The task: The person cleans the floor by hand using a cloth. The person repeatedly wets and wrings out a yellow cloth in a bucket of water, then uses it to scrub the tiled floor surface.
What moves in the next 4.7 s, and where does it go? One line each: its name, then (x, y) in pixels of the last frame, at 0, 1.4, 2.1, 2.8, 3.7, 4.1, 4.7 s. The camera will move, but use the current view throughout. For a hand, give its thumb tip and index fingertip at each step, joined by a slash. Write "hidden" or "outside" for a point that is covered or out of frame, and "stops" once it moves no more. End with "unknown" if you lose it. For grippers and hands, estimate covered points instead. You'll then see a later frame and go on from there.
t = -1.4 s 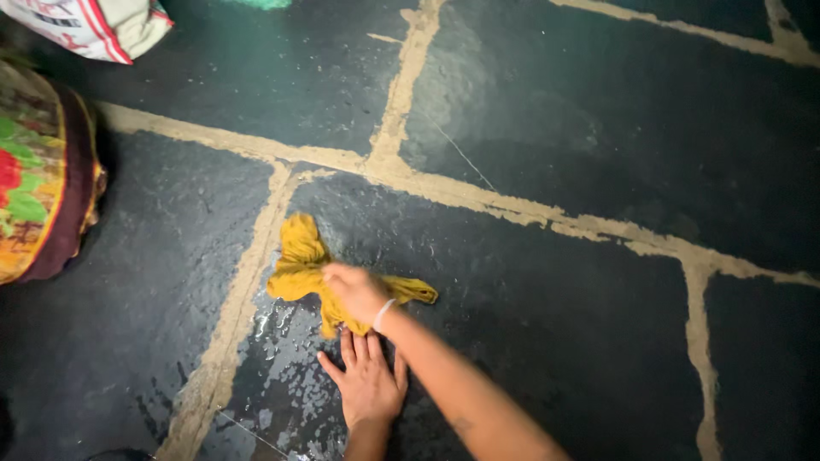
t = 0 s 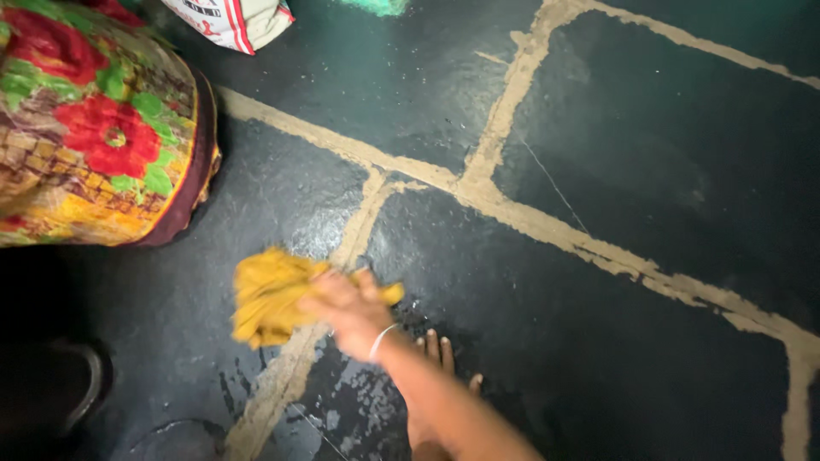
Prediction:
yellow cloth: (284, 300) outside (277, 435) (434, 318) outside outside outside
left hand: (476, 381)/(446, 339) outside outside outside outside outside outside
right hand: (343, 319)/(304, 303) (683, 433)/(754, 441) (282, 442)/(284, 411) (394, 337)/(423, 305) outside outside outside

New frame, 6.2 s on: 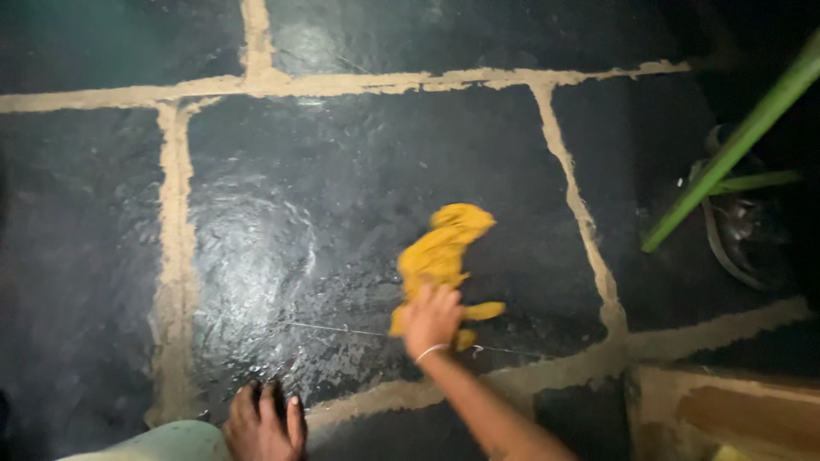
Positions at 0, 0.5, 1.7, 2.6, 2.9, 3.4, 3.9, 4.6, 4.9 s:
yellow cloth: (439, 262) (364, 282) (493, 200) (529, 302) (355, 327) (460, 301) (436, 268) (423, 213) (566, 256)
left hand: (294, 400)/(270, 382) (290, 410)/(268, 389) (284, 394)/(268, 381) (304, 398)/(279, 379) (292, 403)/(279, 383) (297, 393)/(277, 360) (199, 443)/(57, 436) outside/(89, 450) outside
right hand: (409, 306)/(426, 291) (405, 295)/(396, 279) (520, 223)/(517, 214) (479, 314)/(509, 297) (313, 387)/(318, 356) (521, 266)/(500, 244) (413, 294)/(417, 263) (446, 232)/(445, 203) (555, 308)/(568, 281)

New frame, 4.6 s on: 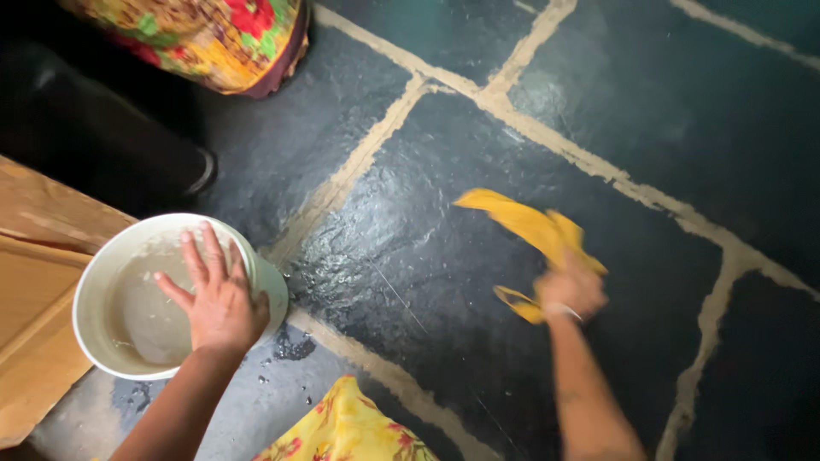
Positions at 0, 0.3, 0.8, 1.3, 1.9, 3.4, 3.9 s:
yellow cloth: (541, 241) (666, 373) (508, 382) (420, 364) (420, 344) (365, 365) (355, 384)
left hand: (260, 297)/(229, 244) (262, 329)/(238, 267) (215, 401)/(245, 355) (188, 410)/(196, 317) (202, 356)/(195, 277) (146, 387)/(129, 346) outside/(171, 457)
right hand: (552, 272)/(568, 247) (618, 417)/(651, 402) (482, 406)/(507, 383) (409, 372)/(410, 334) (399, 398)/(407, 353) (336, 413)/(337, 367) (337, 423)/(340, 380)

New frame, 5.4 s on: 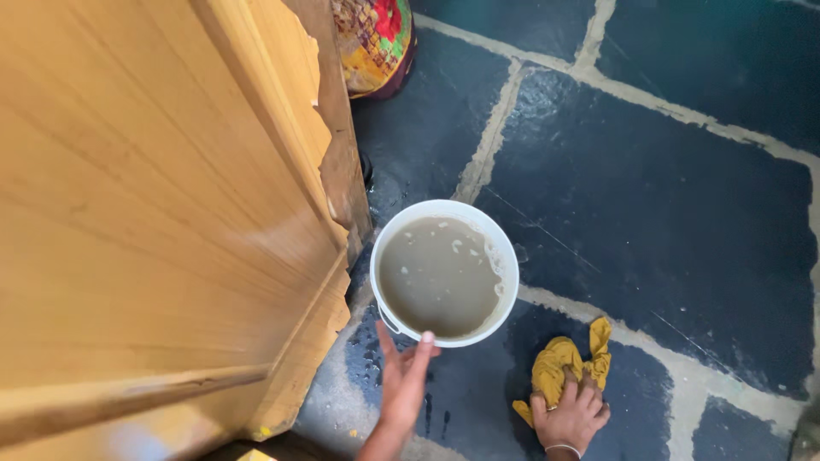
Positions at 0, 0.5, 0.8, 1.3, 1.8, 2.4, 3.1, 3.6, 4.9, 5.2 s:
yellow cloth: (566, 369) (565, 365) (563, 356) (560, 352) (550, 349) (452, 402) (399, 416) (643, 383) (545, 289) (704, 360)
white plastic bucket: (445, 273) (435, 281) (414, 319) (388, 394) (365, 439) (380, 444) (380, 444) (380, 444) (372, 422) (364, 404)
left hand: (427, 338)/(379, 330) (405, 338)/(371, 306) (381, 374)/(350, 343) (363, 452)/(330, 418) outside outside (336, 422)/(310, 400) (327, 425)/(291, 408) (325, 446)/(292, 418) (318, 438)/(285, 407)
right hand: (536, 395)/(570, 368) (534, 391)/(569, 366) (532, 380)/(565, 356) (528, 374)/(562, 351) (546, 377)/(545, 341) (458, 418)/(442, 362) (399, 414)/(376, 364) (641, 400)/(631, 357) (539, 324)/(540, 289) (693, 395)/(722, 373)

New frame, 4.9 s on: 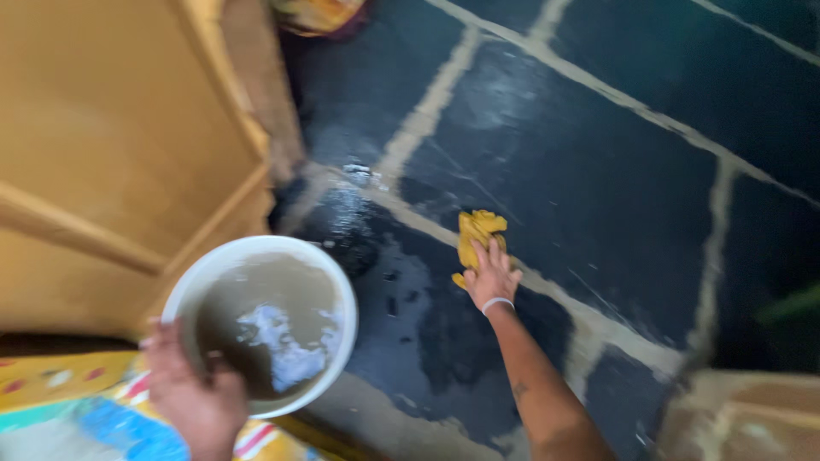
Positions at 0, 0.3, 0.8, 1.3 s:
yellow cloth: (480, 241) (621, 320) (494, 274) (450, 272)
left hand: (214, 357)/(174, 319) (209, 350)/(172, 313) (222, 353)/(186, 312) (227, 347)/(189, 306)
right hand: (471, 275)/(476, 241) (607, 353)/(636, 333) (459, 302)/(476, 279) (466, 312)/(467, 282)

